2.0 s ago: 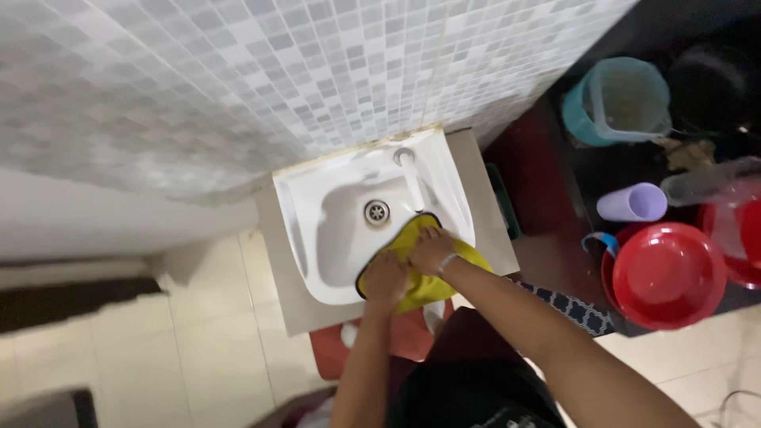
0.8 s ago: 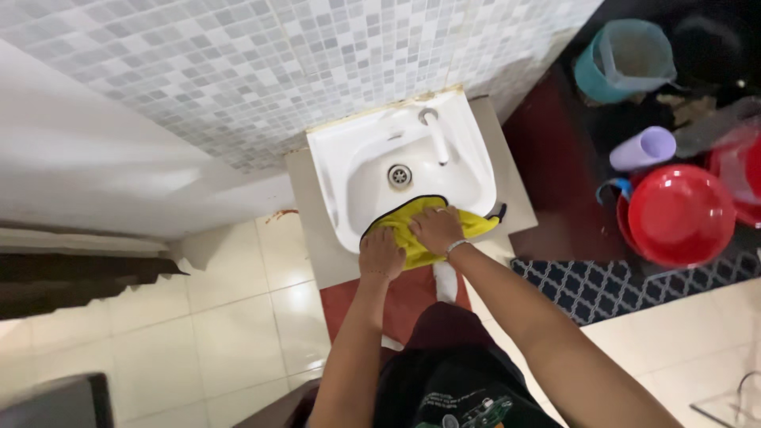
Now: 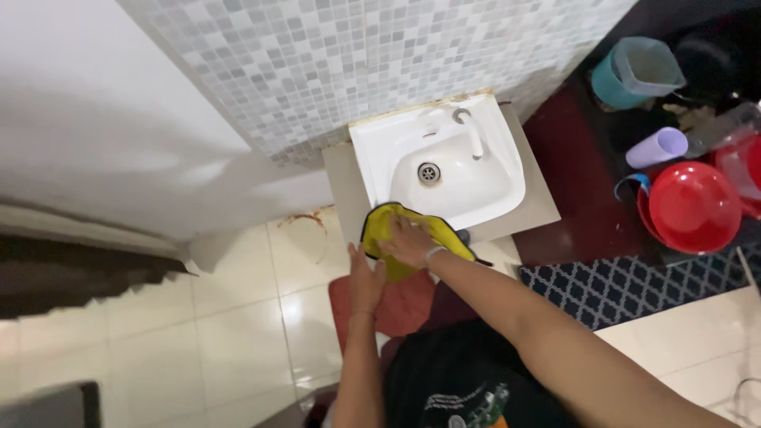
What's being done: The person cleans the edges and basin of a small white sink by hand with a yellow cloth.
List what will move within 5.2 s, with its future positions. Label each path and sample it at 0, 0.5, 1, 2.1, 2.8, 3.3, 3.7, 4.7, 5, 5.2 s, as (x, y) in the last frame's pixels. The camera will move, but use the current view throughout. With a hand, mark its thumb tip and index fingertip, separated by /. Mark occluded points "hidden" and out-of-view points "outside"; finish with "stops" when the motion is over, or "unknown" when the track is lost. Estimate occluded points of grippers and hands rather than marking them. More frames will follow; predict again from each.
yellow cloth with black trim: (407, 238) (367, 177) (369, 144) (358, 196) (352, 153) (375, 189) (391, 189) (415, 197) (406, 177) (410, 174)
left hand: (381, 262)/(361, 244) (360, 212)/(341, 200) (363, 150)/(344, 136) (356, 214)/(348, 196) (341, 139)/(323, 133) (368, 191)/(346, 182) (414, 225)/(406, 207) (377, 198)/(365, 187) (412, 189)/(408, 178) (416, 190)/(409, 182)
right hand: (382, 245)/(392, 214) (358, 147)/(365, 127) (412, 173)/(409, 139) (406, 246)/(412, 228) (433, 197)/(434, 196) (443, 194)/(442, 193) (462, 222)/(459, 203) (447, 168)/(439, 150) (418, 192)/(419, 179) (428, 195)/(427, 169)

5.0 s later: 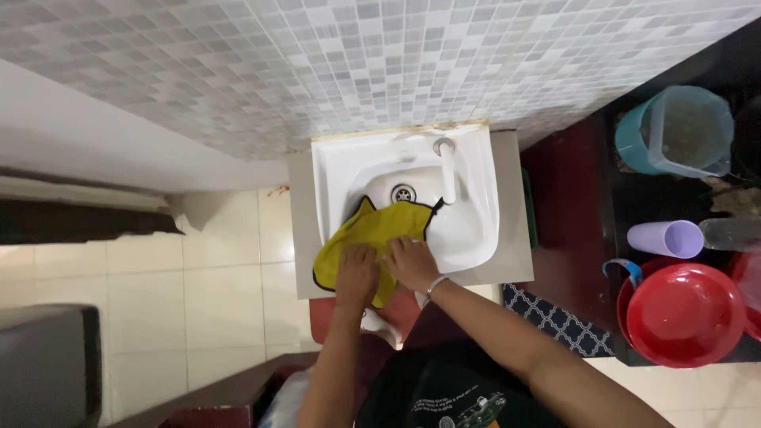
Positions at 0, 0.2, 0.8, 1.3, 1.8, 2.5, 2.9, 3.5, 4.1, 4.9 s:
yellow cloth with black trim: (372, 245) (374, 246) (406, 302) (411, 296) (400, 313) (397, 245) (392, 224) (409, 272) (457, 270) (452, 239)
left hand: (375, 261)/(373, 248) (380, 263)/(375, 251) (392, 332)/(381, 306) (382, 322)/(378, 317) (344, 330)/(332, 318) (389, 249)/(377, 228) (388, 210)/(377, 187) (404, 278)/(396, 268) (459, 281)/(453, 284) (457, 252)/(438, 248)
right hand: (385, 258)/(390, 242) (391, 271)/(396, 241) (465, 305)/(456, 301) (462, 296)/(479, 286) (469, 314)/(490, 304) (405, 245)/(422, 219) (394, 211)/(400, 188) (420, 282)/(423, 274) (466, 281)/(468, 248) (456, 216)/(453, 186)

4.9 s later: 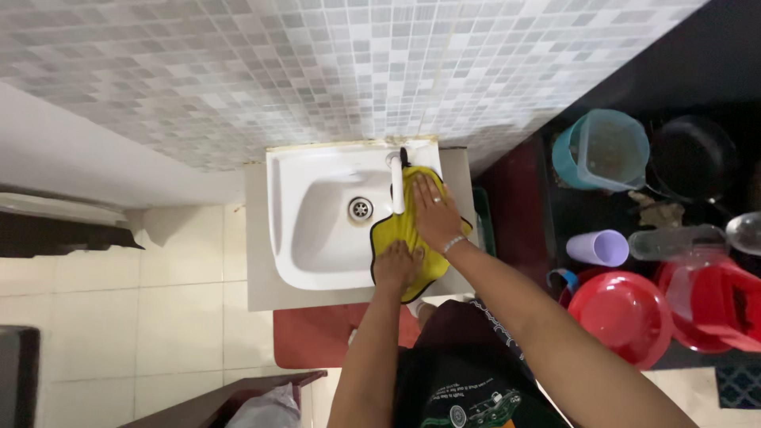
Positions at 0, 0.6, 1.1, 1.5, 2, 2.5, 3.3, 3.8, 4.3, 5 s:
yellow cloth with black trim: (416, 233) (378, 275) (360, 239) (361, 234) (361, 249) (322, 291) (308, 208) (283, 232) (261, 275) (301, 197)
left hand: (420, 246)/(402, 243) (360, 281)/(345, 272) (350, 240)/(335, 219) (354, 218)/(347, 201) (354, 242)/(348, 224) (299, 299)/(300, 269) (246, 242)/(236, 221) (225, 246)/(225, 220) (215, 245)/(224, 222) (231, 218)/(237, 191)
right hand: (419, 210)/(416, 180) (391, 286)/(411, 264) (365, 238)/(382, 210) (357, 216)/(365, 194) (362, 245)/(374, 220) (314, 301)/(325, 284) (280, 198)/(340, 196) (276, 233)/(288, 201) (261, 286)/(269, 265) (312, 180)/(349, 188)

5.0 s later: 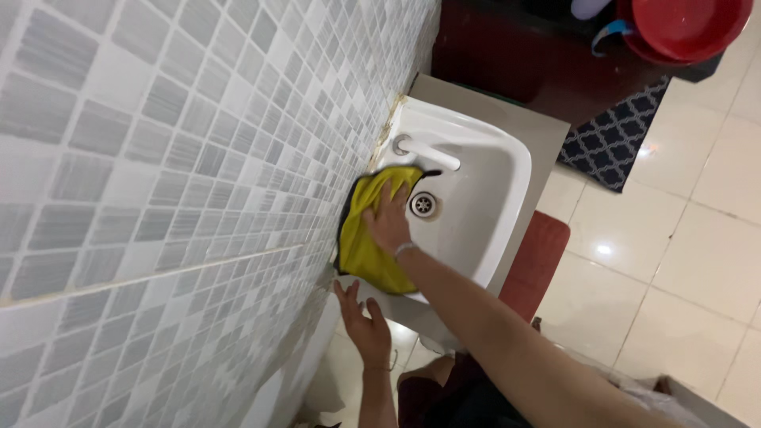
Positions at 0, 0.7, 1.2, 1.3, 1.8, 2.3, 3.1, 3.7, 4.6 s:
yellow cloth with black trim: (376, 229) (408, 284) (436, 283) (448, 268) (479, 204) (483, 251) (462, 233) (427, 192) (492, 226)
left hand: (369, 302)/(345, 282) (372, 306)/(374, 288) (406, 310)/(412, 295) (415, 308)/(420, 293) (475, 256)/(467, 225) (475, 313)/(468, 299) (461, 244)/(459, 246) (416, 191)/(393, 188) (496, 244)/(480, 242)
right hand: (365, 210)/(392, 178) (397, 304)/(398, 273) (448, 289)/(469, 262) (457, 273)/(480, 247) (476, 190)/(494, 151) (462, 275)/(472, 261) (462, 240)/(455, 224) (414, 188)/(392, 177) (496, 240)/(480, 228)

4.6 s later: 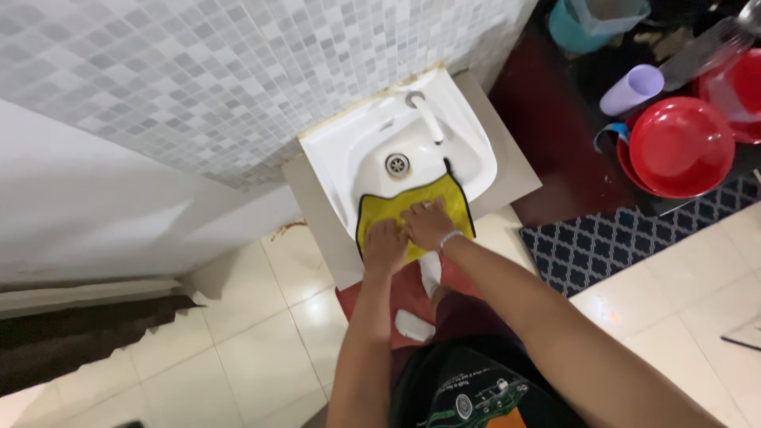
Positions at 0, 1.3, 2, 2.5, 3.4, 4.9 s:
yellow cloth with black trim: (411, 219) (340, 176) (346, 239) (328, 210) (328, 211) (432, 200)
left hand: (403, 231)/(395, 225) (332, 248)/(324, 234) (259, 291)/(258, 277) (255, 263)/(257, 250) (283, 231)/(291, 220) (359, 245)/(368, 230)
right hand: (406, 229)/(404, 216) (321, 181)/(334, 139) (340, 256)/(339, 224) (310, 209)/(318, 178) (305, 217)/(309, 187) (445, 180)/(471, 163)

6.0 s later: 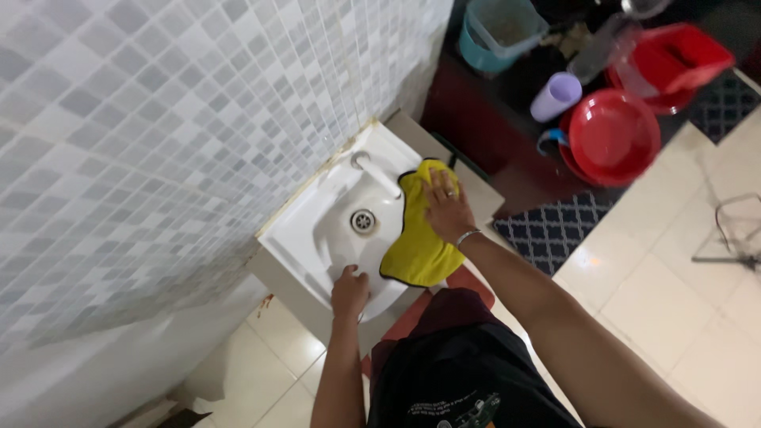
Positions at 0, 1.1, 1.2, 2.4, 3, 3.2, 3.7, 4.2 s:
yellow cloth with black trim: (424, 226) (428, 223) (428, 232) (318, 284) (298, 269) (302, 271) (292, 241) (302, 230)
left hand: (364, 272)/(357, 264) (405, 310)/(392, 297) (411, 330)/(401, 318) (293, 283)/(272, 283) (298, 266)/(272, 252) (319, 267)/(292, 246) (313, 236)/(314, 203) (325, 219)/(334, 189)
right hand: (426, 209)/(425, 178) (436, 224)/(424, 203) (432, 240)/(425, 225) (324, 283)/(311, 247) (343, 253)/(326, 223) (370, 265)/(355, 240) (365, 264)/(365, 257) (372, 265)/(371, 259)

